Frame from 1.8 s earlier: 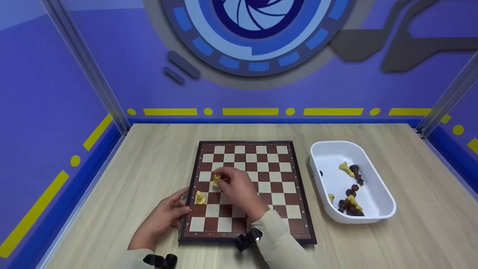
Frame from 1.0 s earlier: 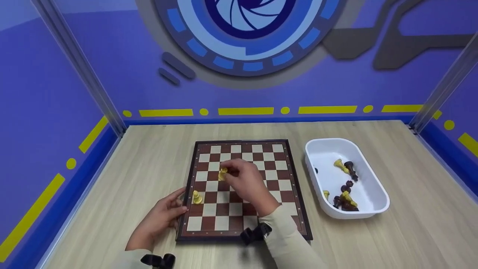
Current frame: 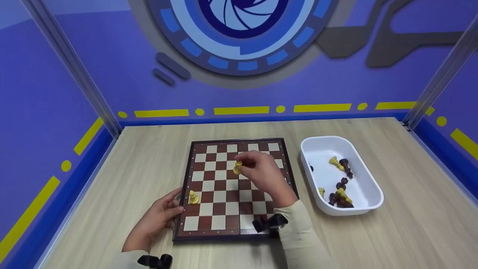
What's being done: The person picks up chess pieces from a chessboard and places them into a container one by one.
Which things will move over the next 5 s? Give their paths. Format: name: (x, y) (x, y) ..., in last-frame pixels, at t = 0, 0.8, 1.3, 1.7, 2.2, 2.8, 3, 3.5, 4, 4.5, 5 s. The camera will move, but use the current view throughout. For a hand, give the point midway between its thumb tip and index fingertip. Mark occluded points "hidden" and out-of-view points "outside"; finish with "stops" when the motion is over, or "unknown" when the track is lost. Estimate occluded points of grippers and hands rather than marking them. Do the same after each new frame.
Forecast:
yellow chess piece: (238, 167) (251, 162) (260, 158) (268, 156) (278, 154) (289, 151) (292, 150) (300, 148) (307, 146) (316, 145) (322, 145)
right hand: (238, 167) (253, 161) (262, 157) (270, 155) (281, 152) (292, 149) (296, 148) (303, 146) (310, 145) (320, 143) (326, 143)

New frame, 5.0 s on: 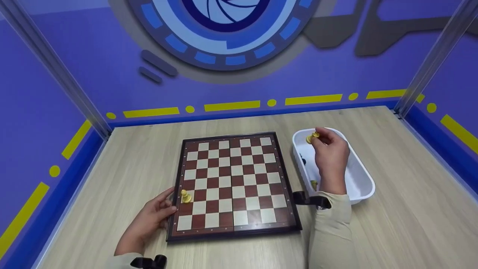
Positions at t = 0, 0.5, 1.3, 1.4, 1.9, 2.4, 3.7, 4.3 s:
yellow chess piece: (312, 137) hidden hidden hidden hidden hidden (323, 181) (323, 181)
right hand: (316, 136) (315, 136) (303, 136) (300, 136) (290, 137) (284, 139) (257, 149) (248, 153)

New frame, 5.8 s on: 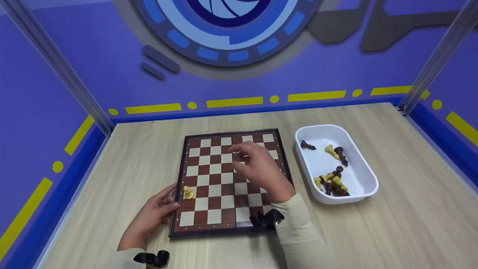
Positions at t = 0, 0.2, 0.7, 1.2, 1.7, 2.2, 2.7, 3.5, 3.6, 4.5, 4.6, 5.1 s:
right hand: (234, 160) (232, 161) (224, 166) (219, 170) (212, 176) (204, 179) (196, 185) (190, 192) stops

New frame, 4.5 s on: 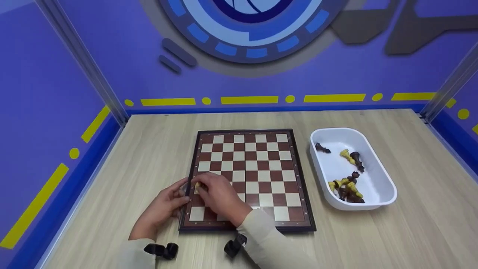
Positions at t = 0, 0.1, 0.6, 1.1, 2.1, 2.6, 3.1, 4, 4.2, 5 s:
yellow chess piece with rounded top: (197, 188) (198, 187) (197, 187) (197, 186) (205, 179) (210, 177) (217, 174) (230, 167) (233, 164) (245, 157)
right hand: (197, 187) (198, 186) (199, 185) (199, 184) (205, 178) (212, 176) (218, 173) (231, 165) (235, 163) (247, 156)

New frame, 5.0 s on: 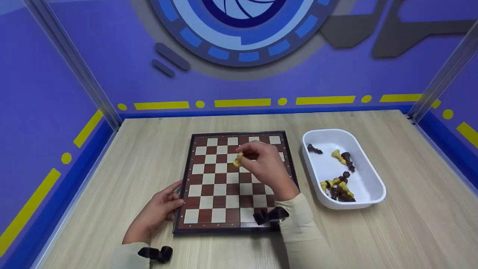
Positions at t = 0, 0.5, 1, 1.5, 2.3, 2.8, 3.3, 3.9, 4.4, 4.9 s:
yellow chess piece with rounded top: (238, 159) (244, 156) (250, 154) (259, 149) (271, 145) (279, 143) (287, 140) (299, 138) (306, 137) (312, 139)
right hand: (240, 158) (247, 153) (254, 151) (263, 147) (276, 143) (284, 141) (292, 138) (305, 136) (312, 135) (318, 137)

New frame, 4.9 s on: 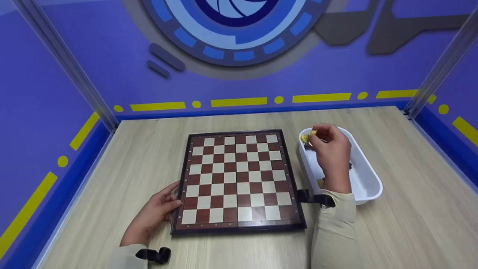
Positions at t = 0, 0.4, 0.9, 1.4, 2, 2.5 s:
yellow chess piece with rounded top: (308, 137) (313, 139) (314, 143) (313, 147) (313, 151) hidden
right hand: (314, 135) (318, 137) (320, 140) (318, 143) (317, 145) (313, 143)

